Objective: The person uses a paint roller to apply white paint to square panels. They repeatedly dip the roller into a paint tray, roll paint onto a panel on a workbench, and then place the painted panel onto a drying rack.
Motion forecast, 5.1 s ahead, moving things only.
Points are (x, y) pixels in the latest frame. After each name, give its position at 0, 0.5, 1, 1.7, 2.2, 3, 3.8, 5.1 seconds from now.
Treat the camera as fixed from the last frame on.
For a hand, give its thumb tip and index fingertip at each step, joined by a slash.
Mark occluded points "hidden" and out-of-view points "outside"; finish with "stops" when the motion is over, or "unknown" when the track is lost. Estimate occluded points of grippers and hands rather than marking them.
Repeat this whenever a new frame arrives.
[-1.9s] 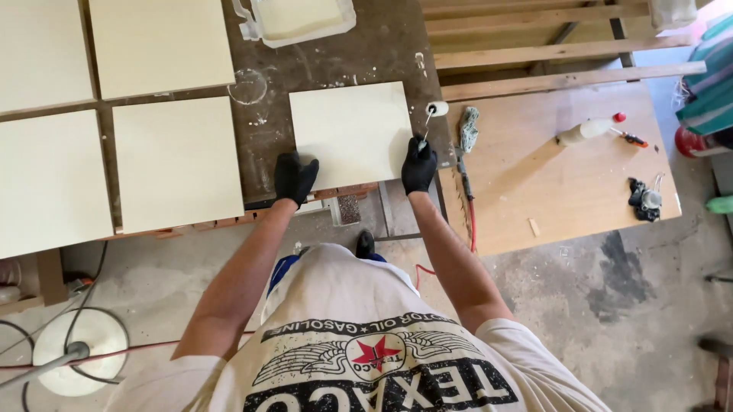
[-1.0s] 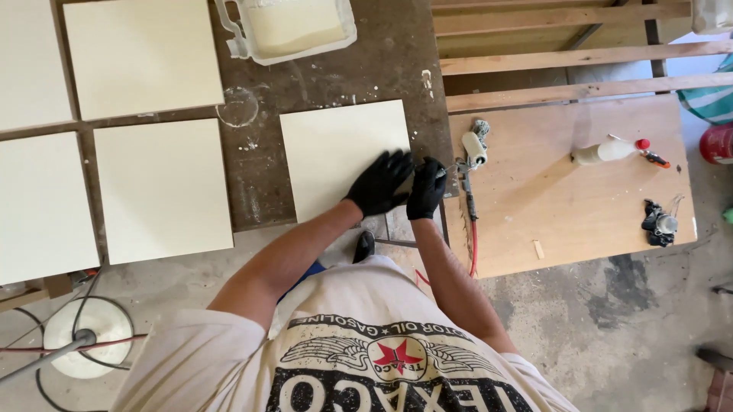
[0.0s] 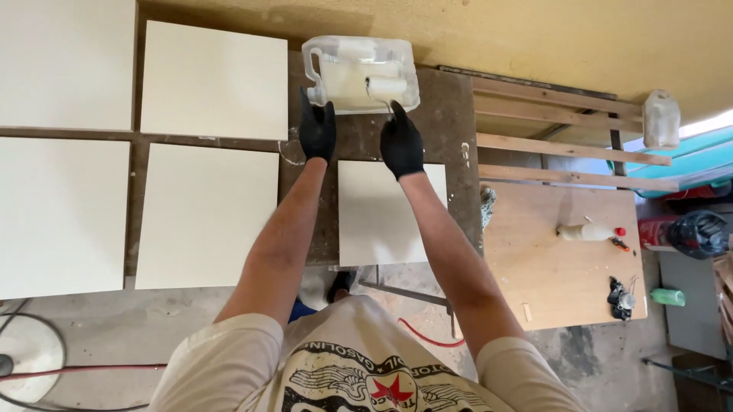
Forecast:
small white paint roller: (386, 88) (351, 59) (350, 67) (352, 70) (352, 70) (377, 225) (364, 187) (352, 183)
left hand: (328, 103)/(317, 100) (326, 101)/(320, 101) (325, 102)/(306, 94) (322, 97)/(315, 95) (324, 102)/(304, 93) (326, 120)/(300, 104) (319, 258)/(310, 255) (322, 259)/(312, 247)
right hand: (392, 130)/(392, 118) (352, 82)/(352, 69) (354, 86)/(354, 77) (355, 88)/(355, 81) (354, 89)/(354, 80) (388, 258)/(387, 240) (359, 222)/(363, 204) (347, 218)/(351, 199)

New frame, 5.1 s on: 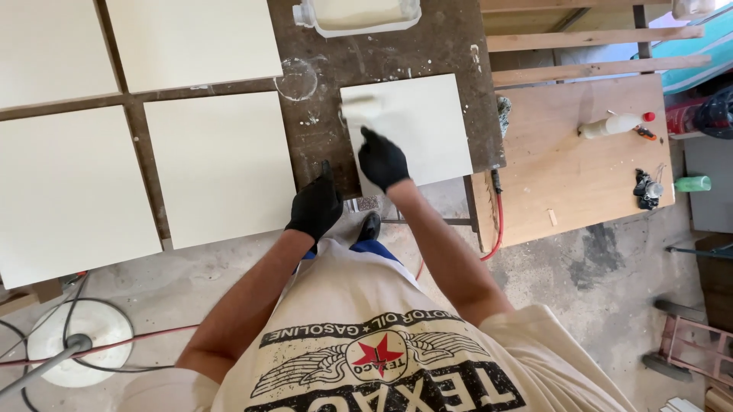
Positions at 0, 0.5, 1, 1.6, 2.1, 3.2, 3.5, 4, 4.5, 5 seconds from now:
small white paint roller: (361, 110) (365, 98) (368, 138) (409, 183) (445, 173) (375, 121) (385, 174) (394, 173) (402, 157) (409, 144)
left hand: (347, 190)/(335, 181) (344, 188)/(333, 184) (339, 189)/(330, 182) (339, 185)/(328, 183) (336, 183)/(328, 167) (341, 174)/(332, 175) (340, 160)/(327, 172) (332, 154)/(324, 167) stops
right hand: (362, 148)/(362, 127) (365, 142)/(361, 127) (369, 184)/(371, 162) (438, 191)/(429, 184) (473, 176)/(464, 166) (383, 158)/(381, 144) (384, 207)/(385, 186) (395, 199)/(396, 180) (407, 182)/(408, 166) (415, 172)/(414, 156)

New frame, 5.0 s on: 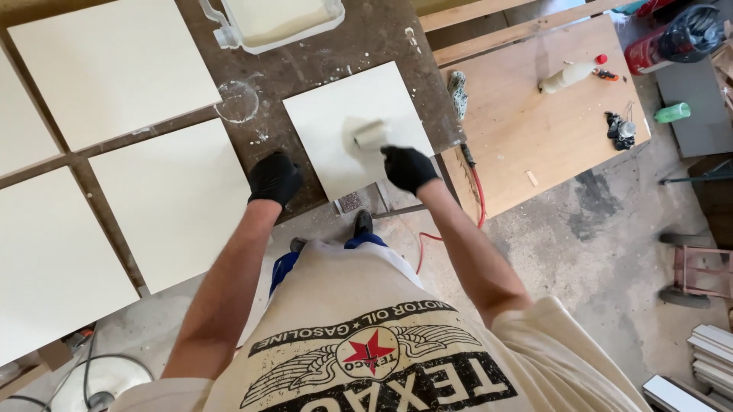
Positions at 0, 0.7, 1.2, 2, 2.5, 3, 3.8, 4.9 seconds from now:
small white paint roller: (372, 137) (388, 158) (396, 160) (380, 78) (393, 90) (405, 114) (392, 76) (420, 146)
right hand: (384, 163)/(380, 148) (398, 184)/(395, 172) (401, 179)/(398, 169) (387, 110)/(384, 100) (397, 120)/(395, 111) (411, 138)/(407, 131) (402, 103)/(399, 96) (433, 172)/(428, 164)

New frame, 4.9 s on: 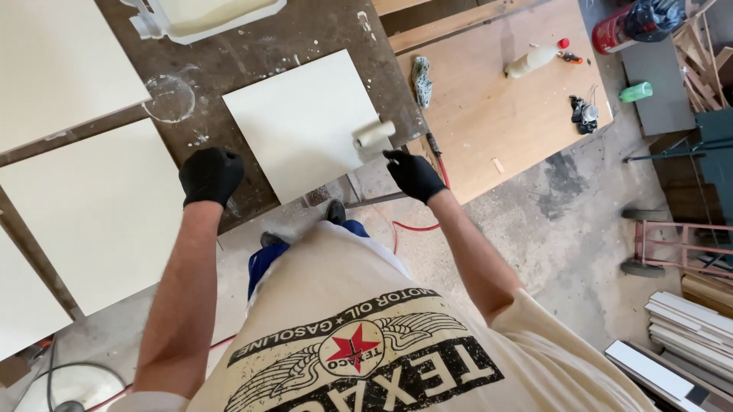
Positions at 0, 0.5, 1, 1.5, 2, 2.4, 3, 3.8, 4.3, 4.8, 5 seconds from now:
small white paint roller: (376, 136) (366, 150) (390, 143) (376, 150) (324, 175) (349, 71) (329, 68) (263, 94) (229, 105) (249, 94) (255, 95)
left hand: (234, 158)/(231, 171) (234, 152)/(233, 169) (234, 153)/(232, 172) (235, 155)/(233, 171) (234, 155)/(233, 168) (234, 155)/(236, 172) (238, 158)/(239, 172) (251, 158)/(241, 171) (251, 155)/(242, 167) (254, 160)/(241, 161) (253, 159)/(238, 157)
right hand: (390, 164)/(385, 155) (387, 149)/(387, 141) (405, 141)/(406, 135) (398, 146)/(397, 142) (347, 166)/(347, 162) (376, 62)/(370, 65) (337, 60)/(347, 60) (280, 84)/(291, 83) (252, 94)/(264, 91) (267, 86)/(279, 83) (272, 84)/(285, 80)

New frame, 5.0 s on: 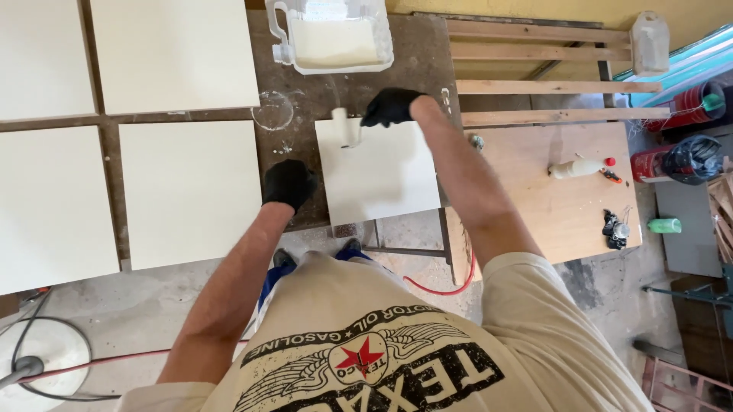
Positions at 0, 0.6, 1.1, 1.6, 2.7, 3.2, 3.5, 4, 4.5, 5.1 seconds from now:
small white paint roller: (344, 127) (397, 117) (328, 124) (430, 123) (415, 118) (426, 170) (427, 194) (455, 204) (417, 200) (418, 204)
left hand: (317, 178)/(304, 173) (314, 170)/(300, 186) (312, 170)/(301, 184) (311, 168)/(297, 185) (306, 172)/(298, 188) (309, 173)/(301, 183) (307, 173)/(300, 182) (308, 170)/(297, 181) stops
right hand: (362, 123)/(372, 122) (421, 120)/(425, 118) (351, 123)/(360, 125) (450, 132)/(453, 134) (419, 147)/(421, 141) (428, 200)/(429, 192) (429, 220)/(429, 211) (477, 226)/(473, 214) (438, 204)/(435, 198) (440, 209)/(437, 205)

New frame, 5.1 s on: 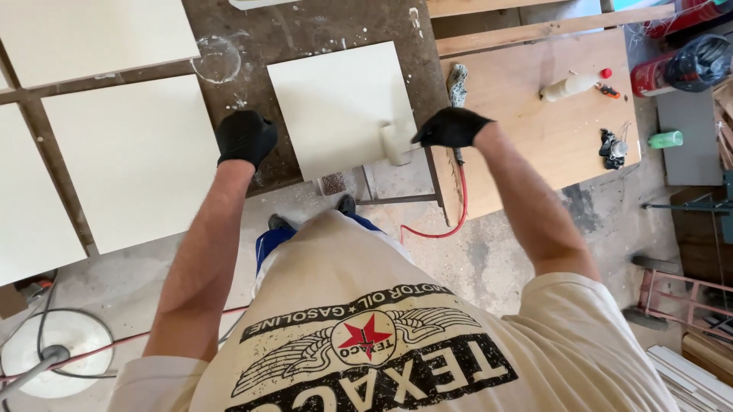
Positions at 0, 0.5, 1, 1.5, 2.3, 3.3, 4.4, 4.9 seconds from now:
small white paint roller: (394, 144) (382, 150) (312, 159) (299, 111) (318, 167) (309, 85) (322, 58) (342, 93)
left hand: (269, 118)/(265, 135) (271, 117)/(267, 129) (263, 113)/(263, 125) (263, 119)/(261, 119) (263, 122)/(260, 137) (259, 120)/(256, 129) (253, 119)/(254, 135) (254, 119)/(254, 137)
right hand: (418, 146)/(415, 143) (403, 159)/(399, 153) (325, 196)/(320, 172) (314, 148)/(306, 128) (329, 202)/(322, 181) (318, 120)/(317, 108) (330, 93)/(327, 81) (347, 125)/(346, 112)

